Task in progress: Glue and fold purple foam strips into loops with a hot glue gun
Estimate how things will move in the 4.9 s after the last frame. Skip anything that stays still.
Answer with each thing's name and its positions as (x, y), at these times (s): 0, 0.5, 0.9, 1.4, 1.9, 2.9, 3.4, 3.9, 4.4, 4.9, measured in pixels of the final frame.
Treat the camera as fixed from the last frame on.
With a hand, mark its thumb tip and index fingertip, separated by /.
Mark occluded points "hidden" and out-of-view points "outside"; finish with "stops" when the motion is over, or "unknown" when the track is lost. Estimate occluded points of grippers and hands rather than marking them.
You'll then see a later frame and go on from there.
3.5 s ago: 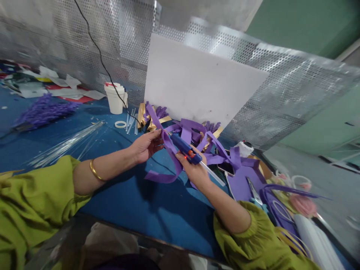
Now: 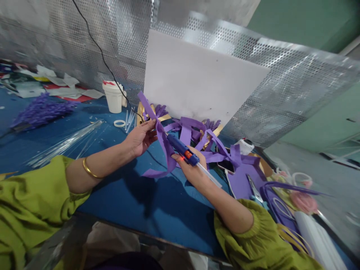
blue hot glue gun: (182, 149) (182, 151) (181, 150) (180, 151) (180, 153) (169, 162) (166, 166) stops
purple foam strip: (164, 143) (162, 140) (160, 138) (159, 136) (157, 133) (154, 139) (165, 138) (175, 139) stops
left hand: (156, 121)/(157, 121) (154, 118)/(155, 120) (153, 117)/(154, 119) (151, 115)/(152, 116) (149, 112)/(151, 112) (153, 116)/(155, 115) (156, 121)/(155, 121) (161, 129)/(160, 127) (164, 132)/(163, 131) (163, 134)/(162, 132)
right hand: (173, 154)/(183, 160) (171, 155)/(184, 162) (172, 155)/(184, 162) (170, 157)/(184, 163) (169, 157)/(185, 163) (174, 169)/(169, 161) (177, 152)/(181, 144) (179, 151)/(182, 148) (185, 145)/(187, 148) (185, 145)/(188, 151)

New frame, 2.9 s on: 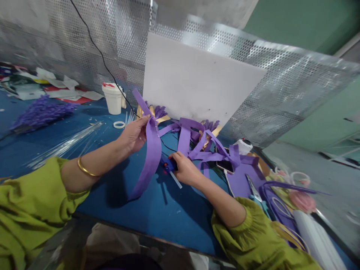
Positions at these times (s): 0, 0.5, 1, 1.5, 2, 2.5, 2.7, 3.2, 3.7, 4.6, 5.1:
purple foam strip: (153, 140) (165, 139) (174, 139) (174, 139) (175, 141) (174, 142) (175, 143) (175, 143) (175, 144) (175, 145) (175, 148)
left hand: (153, 117)/(154, 116) (155, 122)/(154, 122) (160, 130)/(159, 128) (163, 133)/(162, 132) (162, 134)/(161, 133) (162, 136)/(161, 136) (162, 137)/(160, 136) (165, 137)/(163, 134) (166, 136)/(165, 136) (168, 138)/(169, 139) (171, 141)/(171, 142)
right hand: (174, 170)/(168, 161) (176, 152)/(180, 145) (178, 151)/(181, 148) (184, 146)/(186, 149) (184, 145)/(187, 151) (186, 147)/(190, 153) (186, 148)/(191, 154) (185, 148)/(190, 155) (184, 149)/(189, 156) (181, 150)/(187, 156) (180, 151)/(186, 157)

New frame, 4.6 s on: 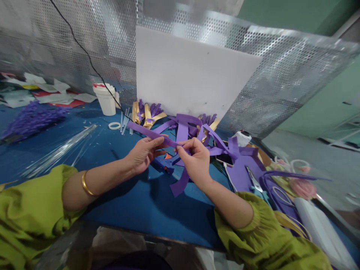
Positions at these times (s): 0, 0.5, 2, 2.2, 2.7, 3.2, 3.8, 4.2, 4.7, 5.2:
purple foam strip: (171, 143) (171, 146) (175, 136) (176, 136) (187, 124) (176, 138) (175, 140) (174, 142) (173, 146) (171, 148)
left hand: (164, 136)/(165, 137) (167, 138)/(167, 140) (158, 133)/(150, 146) (163, 133)/(161, 138) (154, 125)/(150, 124) (165, 134)/(164, 128) (150, 118)/(149, 133) (162, 132)/(164, 130) (169, 142)/(168, 143) (171, 148)/(169, 149)
right hand: (178, 146)/(184, 152) (177, 148)/(183, 154) (184, 142)/(188, 148) (186, 141)/(190, 147) (203, 132)/(207, 140) (190, 140)/(195, 146) (188, 142)/(192, 148) (186, 144)/(190, 148) (181, 147)/(186, 152) (176, 150)/(180, 156)

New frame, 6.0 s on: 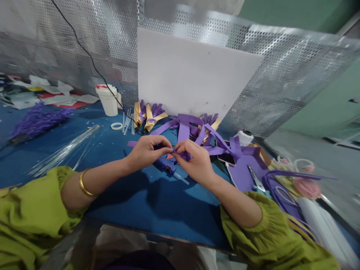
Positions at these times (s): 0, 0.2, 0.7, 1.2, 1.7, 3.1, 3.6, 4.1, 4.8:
purple foam strip: (173, 150) (172, 145) (176, 141) (178, 138) (200, 121) (181, 128) (171, 152) (166, 146) (151, 142)
left hand: (174, 149)/(171, 150) (157, 125)/(156, 133) (165, 135)/(163, 138) (164, 132)/(157, 139) (139, 112)/(137, 128) unknown
right hand: (175, 152)/(179, 158) (181, 148)/(185, 154) (186, 143)/(190, 149) (189, 141)/(195, 144) (208, 126)/(215, 130) (189, 137)/(194, 141) (169, 154)/(176, 156) (167, 158)/(172, 153) (177, 163)/(165, 156)

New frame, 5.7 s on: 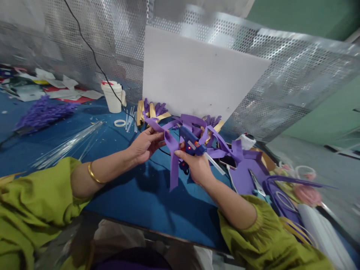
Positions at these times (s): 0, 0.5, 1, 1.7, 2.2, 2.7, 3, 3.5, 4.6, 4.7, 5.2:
blue hot glue gun: (191, 140) (196, 137) (193, 143) (190, 146) (189, 147) (189, 147) (189, 146) (189, 146) (187, 148) (186, 148) (184, 148)
purple foam strip: (170, 141) (173, 139) (172, 138) (171, 138) (170, 138) (170, 137) (169, 134) (166, 132) (159, 130) stops
left hand: (167, 133)/(163, 129) (169, 133)/(170, 132) (167, 129)/(168, 130) (169, 133)/(171, 132) (170, 134)/(171, 132) (168, 132)/(169, 131) (165, 128)/(167, 128) (162, 125)/(164, 125) (156, 120)/(157, 122) (157, 120)/(158, 121) (153, 119)/(156, 121)
right hand: (177, 149)/(182, 147) (184, 142)/(187, 143) (182, 149)/(190, 153) (178, 153)/(191, 155) (177, 152)/(191, 156) (177, 151)/(189, 156) (177, 151)/(190, 156) (177, 151)/(190, 155) (175, 153)/(188, 158) stops

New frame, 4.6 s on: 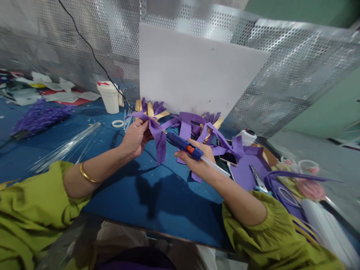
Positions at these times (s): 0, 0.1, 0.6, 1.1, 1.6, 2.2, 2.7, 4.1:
blue hot glue gun: (184, 146) (184, 146) (181, 147) (182, 145) (170, 168) (167, 168) stops
purple foam strip: (156, 129) (156, 129) (154, 129) (157, 127) (160, 126) (168, 131) (174, 133) (173, 134)
right hand: (172, 152)/(187, 157) (172, 152)/(188, 157) (171, 153)/(187, 158) (174, 152)/(184, 152) (182, 171)/(172, 163) (168, 157)/(183, 129) (185, 144)/(184, 140) (183, 140)/(190, 145)

